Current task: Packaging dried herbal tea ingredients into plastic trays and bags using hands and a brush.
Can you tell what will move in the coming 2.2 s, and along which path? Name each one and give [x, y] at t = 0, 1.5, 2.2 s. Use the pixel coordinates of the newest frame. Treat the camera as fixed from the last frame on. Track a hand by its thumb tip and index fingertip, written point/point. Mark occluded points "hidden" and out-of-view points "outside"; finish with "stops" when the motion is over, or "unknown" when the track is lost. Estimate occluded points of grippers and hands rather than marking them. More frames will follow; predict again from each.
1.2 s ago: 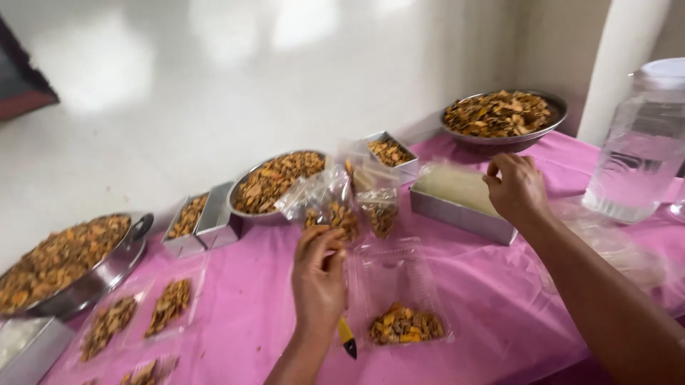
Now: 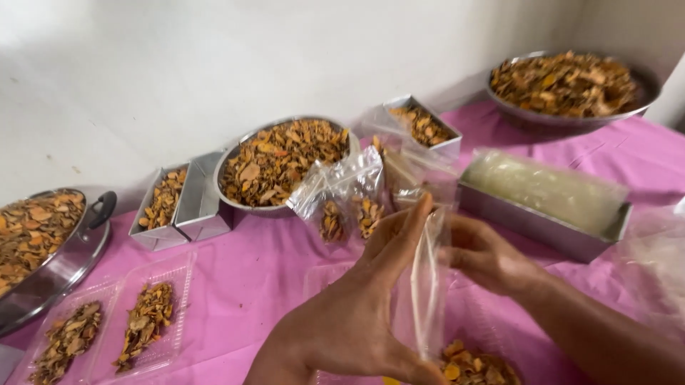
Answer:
empty clear zip bag: [424, 283] [334, 286] [385, 277]
left hand: outside/[424, 194] [379, 319]/[383, 273] [352, 340]/[318, 223]
right hand: [439, 254]/[405, 236] [377, 289]/[360, 282] [383, 274]/[373, 266]

